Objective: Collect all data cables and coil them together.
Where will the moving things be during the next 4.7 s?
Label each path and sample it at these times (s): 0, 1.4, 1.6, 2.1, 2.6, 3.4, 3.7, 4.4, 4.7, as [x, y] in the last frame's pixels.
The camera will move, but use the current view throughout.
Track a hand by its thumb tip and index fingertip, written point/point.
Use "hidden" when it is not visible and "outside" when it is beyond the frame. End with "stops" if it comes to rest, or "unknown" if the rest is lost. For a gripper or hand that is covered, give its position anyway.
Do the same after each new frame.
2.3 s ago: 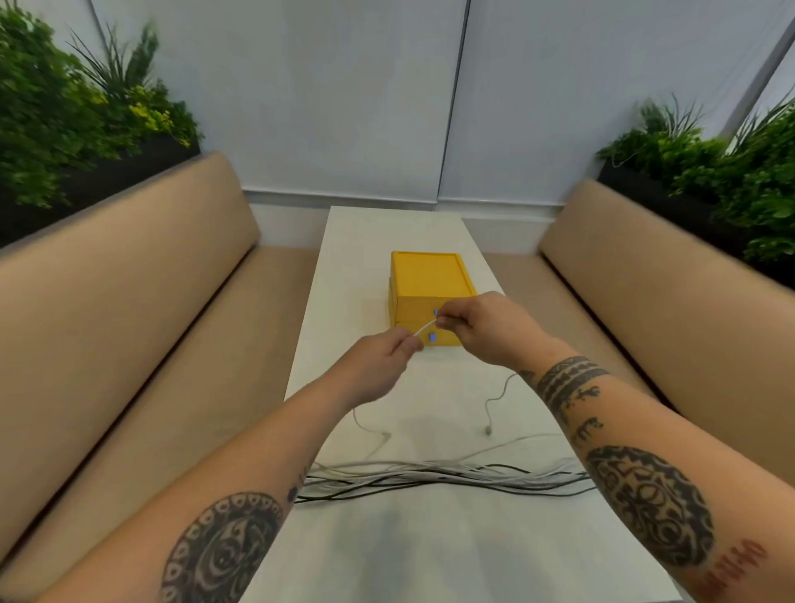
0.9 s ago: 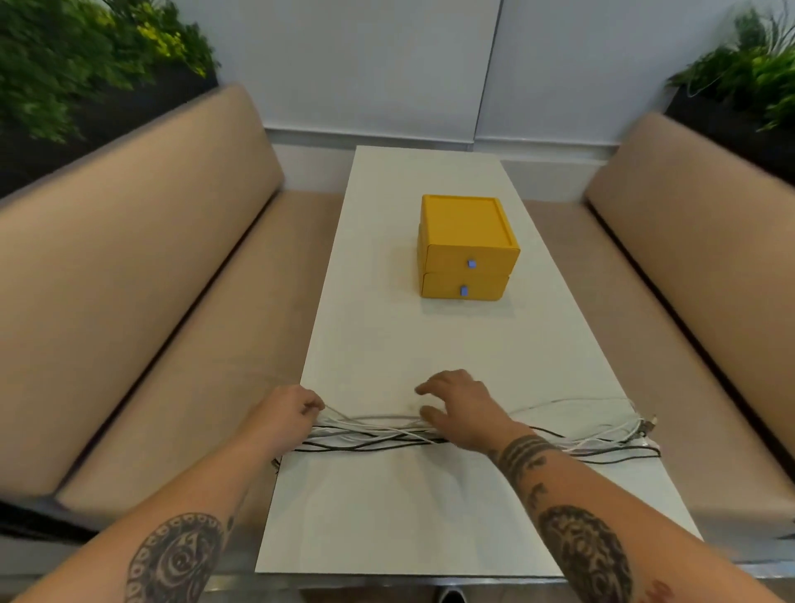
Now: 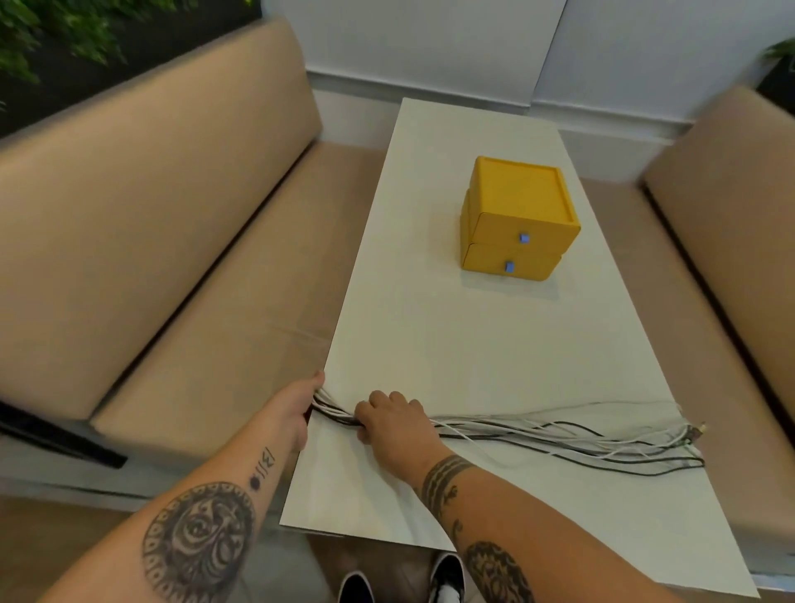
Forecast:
bundle of black and white cables: [478, 430] [651, 297] [711, 318] [754, 329] outside outside outside outside outside
left hand: [331, 370]/[348, 396] [559, 216]/[569, 221] [599, 250]/[611, 245] [617, 279]/[624, 276] [611, 260]/[631, 249] [657, 256]/[664, 252] [664, 255]/[685, 231] [676, 257]/[659, 269] [676, 263]/[675, 259]
right hand: [365, 421]/[367, 414] [550, 307]/[550, 287] [626, 260]/[615, 255] [634, 283]/[639, 272] [656, 239]/[667, 225] [660, 248]/[670, 226] [674, 227]/[689, 215] [691, 180]/[692, 175] [671, 215]/[676, 216]

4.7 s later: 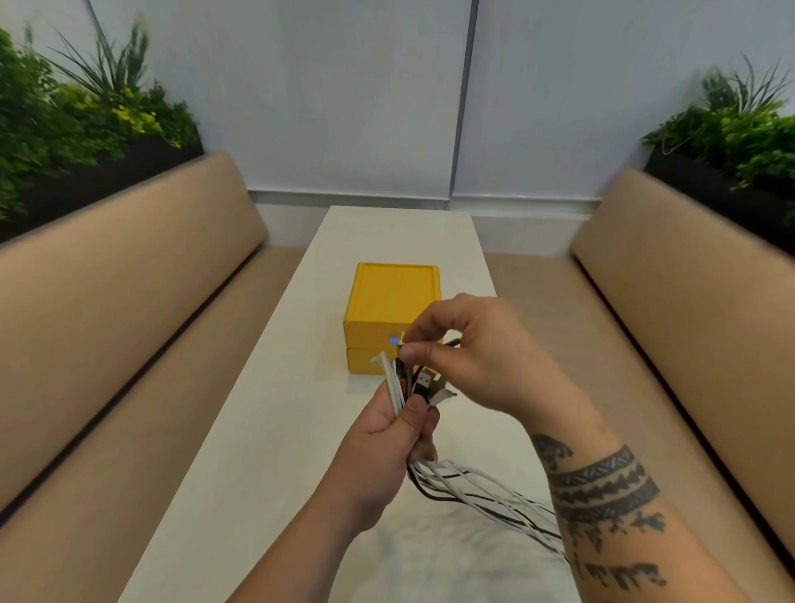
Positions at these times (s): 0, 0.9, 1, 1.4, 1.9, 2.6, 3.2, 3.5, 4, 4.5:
bundle of black and white cables: [450, 482] [462, 481] [461, 482] [453, 480] [423, 487] [404, 492] [435, 484] [431, 489] [420, 502] [424, 498]
left hand: [422, 392]/[438, 382] [439, 410]/[457, 403] [440, 414]/[456, 407] [428, 412]/[443, 392] [393, 423]/[413, 401] [383, 451]/[400, 430] [415, 453]/[427, 442] [413, 452]/[421, 441] [412, 437]/[423, 423] [384, 398]/[392, 395]
right hand: [401, 346]/[406, 347] [457, 322]/[452, 317] [450, 326]/[444, 319] [430, 369]/[417, 367] [377, 384]/[368, 383] [354, 399]/[350, 396] [387, 357]/[381, 373] [387, 326]/[396, 308] [395, 320]/[393, 297] [398, 369]/[386, 353]

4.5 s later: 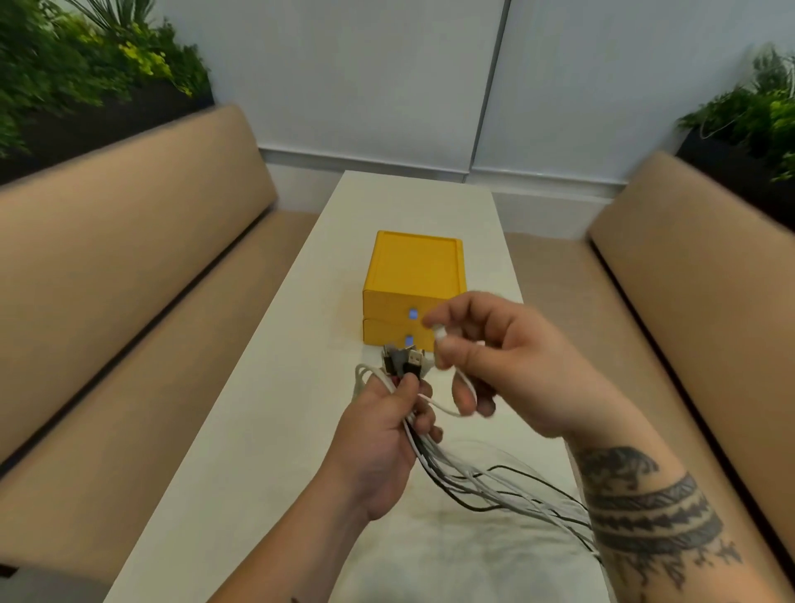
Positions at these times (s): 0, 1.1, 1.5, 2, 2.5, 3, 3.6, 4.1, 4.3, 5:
bundle of black and white cables: [462, 479] [471, 491] [451, 476] [460, 466] [464, 464] [463, 454] [460, 430] [438, 427] [384, 351] [346, 373]
left hand: [418, 372]/[425, 369] [452, 425]/[469, 391] [426, 386]/[433, 373] [402, 363]/[415, 360] [398, 362]/[416, 355] [395, 352]/[413, 347] [367, 324]/[414, 312] [375, 330]/[393, 321] [348, 291]/[365, 289] [200, 289]/[201, 280]
right hand: [443, 343]/[430, 324] [432, 300]/[421, 329] [396, 308]/[397, 278] [434, 325]/[434, 308] [426, 380]/[429, 362] [406, 398]/[406, 392] [393, 337]/[407, 318] [391, 359]/[403, 335] [378, 347]/[390, 320] [426, 411]/[453, 441]

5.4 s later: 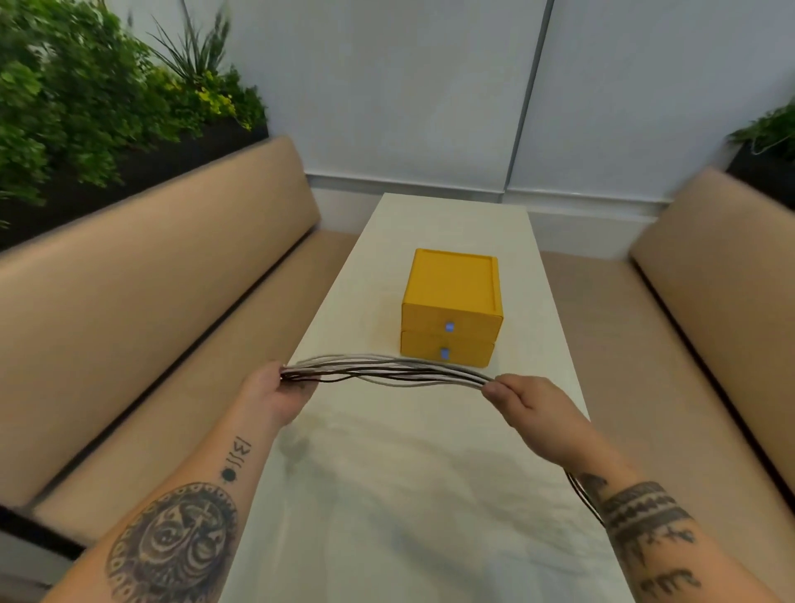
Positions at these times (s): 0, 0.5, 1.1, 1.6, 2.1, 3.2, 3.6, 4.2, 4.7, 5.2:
bundle of black and white cables: [416, 370] [432, 335] [443, 307] [486, 344] [476, 329] [516, 350] [472, 331] [481, 321] [492, 412] [505, 417]
left hand: [282, 369]/[298, 365] [453, 370]/[451, 324] [335, 278]/[331, 278] [382, 313]/[374, 314] [462, 315]/[456, 313] [454, 323]/[421, 328] [465, 315]/[456, 324] [425, 301]/[486, 340] [491, 328]/[506, 333] [508, 354]/[502, 369]
right hand: [483, 382]/[510, 416] [437, 327]/[447, 362] [530, 349]/[560, 367] [592, 396]/[617, 418] [451, 347]/[466, 341] [605, 335]/[574, 372] [473, 331]/[468, 360] [493, 335]/[487, 351] [511, 319]/[507, 302] [490, 297]/[474, 292]

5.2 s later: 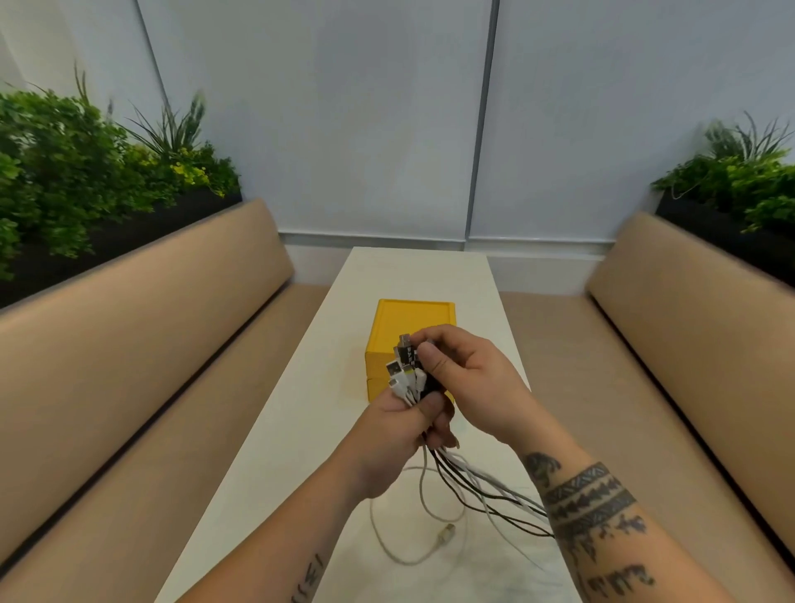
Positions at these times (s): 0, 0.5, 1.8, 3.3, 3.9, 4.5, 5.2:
bundle of black and white cables: [441, 454] [429, 456] [383, 374] [380, 424] [359, 439] [405, 433] [382, 420]
left hand: [442, 395]/[439, 409] [434, 397]/[434, 399] [260, 292]/[267, 304] [287, 297]/[291, 324] [321, 321]/[328, 346] [391, 497]/[361, 514] [382, 461]/[370, 468]
right hand: [422, 345]/[408, 341] [420, 300]/[371, 323] [443, 403]/[463, 425] [391, 467]/[408, 399] [392, 448]/[405, 466] [421, 424]/[419, 432] [400, 409]/[390, 404]

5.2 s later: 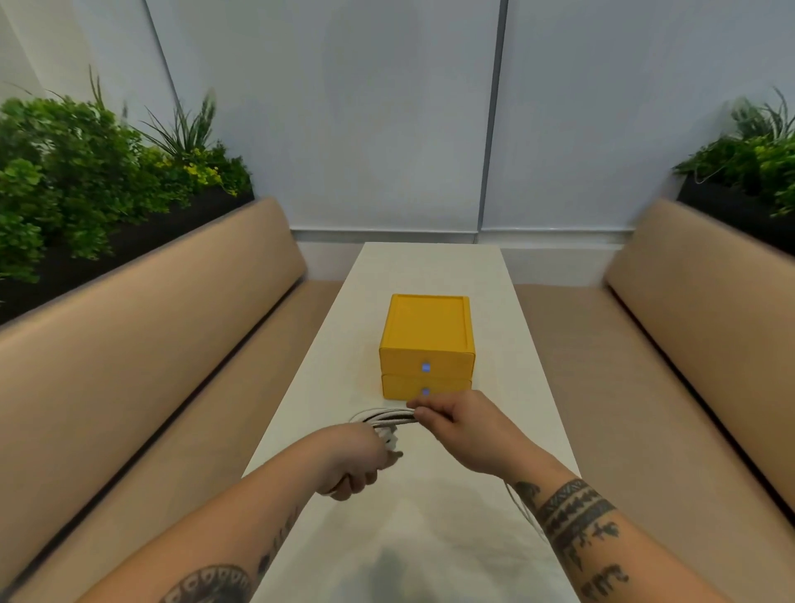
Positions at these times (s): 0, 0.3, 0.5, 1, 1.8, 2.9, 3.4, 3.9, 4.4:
bundle of black and white cables: [397, 416] [402, 399] [399, 413] [408, 409] [434, 436] [424, 401] [406, 394] [431, 395] [459, 396]
left hand: [398, 458]/[386, 464] [415, 417]/[407, 421] [420, 369]/[415, 392] [401, 342]/[408, 372] [425, 351]/[439, 391] [400, 339]/[406, 360] [369, 315]/[399, 331] unknown
right hand: [415, 405]/[405, 400] [423, 400]/[413, 383] [417, 408]/[405, 373] [424, 414]/[431, 381] [439, 492]/[412, 444] [409, 443]/[410, 404] [456, 411]/[451, 400] unknown

